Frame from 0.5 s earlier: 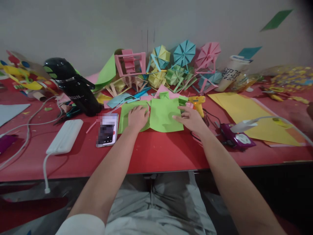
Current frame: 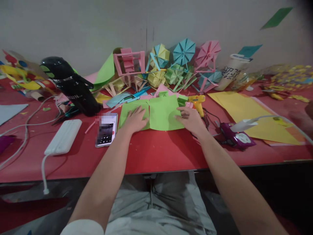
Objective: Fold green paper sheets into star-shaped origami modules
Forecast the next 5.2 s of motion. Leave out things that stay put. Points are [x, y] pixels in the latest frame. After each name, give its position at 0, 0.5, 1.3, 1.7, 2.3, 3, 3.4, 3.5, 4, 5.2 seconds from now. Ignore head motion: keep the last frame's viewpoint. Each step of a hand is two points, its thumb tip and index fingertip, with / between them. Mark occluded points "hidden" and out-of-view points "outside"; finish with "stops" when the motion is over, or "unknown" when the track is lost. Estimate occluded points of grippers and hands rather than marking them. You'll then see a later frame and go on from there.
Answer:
green paper sheet: [165, 114] [167, 113] [164, 108] [170, 104] [157, 114] [154, 105] [158, 109] [156, 112] [156, 115] [156, 119]
left hand: [147, 118]/[145, 109] [148, 119]/[145, 109] [156, 111]/[153, 104] [155, 117]/[152, 110] [146, 108]/[145, 106] [146, 99]/[144, 103] [151, 103]/[146, 100] [150, 105]/[145, 102] [149, 104]/[144, 102] [146, 102]/[143, 102]
right hand: [173, 116]/[175, 110] [175, 118]/[175, 112] [176, 111]/[180, 94] [176, 108]/[181, 94] [165, 108]/[159, 105] [160, 113]/[154, 109] [159, 113]/[159, 110] [159, 113]/[158, 110] [159, 111]/[161, 108] [160, 109]/[164, 108]

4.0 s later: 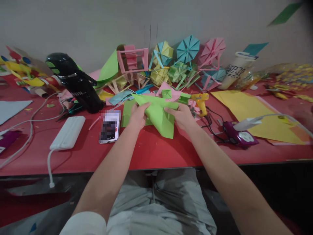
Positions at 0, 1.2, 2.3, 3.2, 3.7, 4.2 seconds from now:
left hand: [152, 102]/[146, 100] [149, 99]/[146, 99] [150, 97]/[145, 98] [140, 92]/[138, 91] stops
right hand: [162, 109]/[164, 106] [163, 107]/[167, 106] [163, 108]/[164, 103] [169, 103]/[170, 101] stops

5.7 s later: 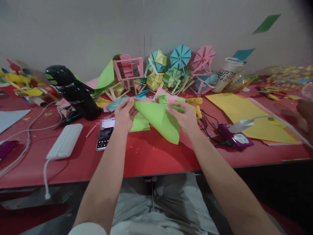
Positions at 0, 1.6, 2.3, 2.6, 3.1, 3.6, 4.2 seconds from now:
left hand: [134, 96]/[134, 98] [150, 107]/[146, 109] [149, 107]/[146, 107] [145, 105]/[144, 110] [144, 105]/[143, 109] [141, 105]/[140, 107] [135, 102]/[135, 107]

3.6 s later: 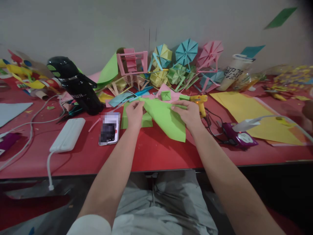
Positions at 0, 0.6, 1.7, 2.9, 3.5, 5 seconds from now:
green paper sheet: [166, 117] [165, 118] [166, 111] [172, 102] [172, 103] [167, 113]
left hand: [144, 100]/[143, 103] [138, 97]/[138, 102] [160, 104]/[156, 112] [169, 112]/[163, 116] [168, 112]/[161, 118] [158, 109]/[154, 113]
right hand: [170, 107]/[172, 105] [169, 108]/[170, 105] [176, 102]/[177, 99] [185, 97]/[185, 95] [184, 98]/[186, 96] [174, 104]/[175, 101]

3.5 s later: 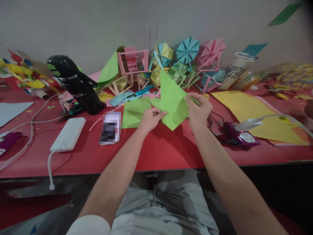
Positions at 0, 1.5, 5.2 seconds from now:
green paper sheet: [173, 102] [168, 112] [159, 122]
left hand: [169, 111]/[161, 117] [159, 108]/[155, 113] [158, 110]/[156, 114]
right hand: [185, 97]/[187, 95] [175, 103]/[176, 101] unknown

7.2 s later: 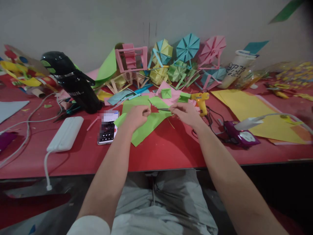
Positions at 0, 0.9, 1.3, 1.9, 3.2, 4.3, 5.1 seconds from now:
green paper sheet: [147, 124] [151, 126] [155, 120] [155, 117] [159, 109] [177, 121] [163, 110]
right hand: [169, 110]/[169, 113] [168, 111]/[166, 113] [177, 106]/[175, 107] [178, 102]/[178, 103] [168, 106]/[169, 104] [173, 104]/[174, 111] [171, 103]/[168, 104]

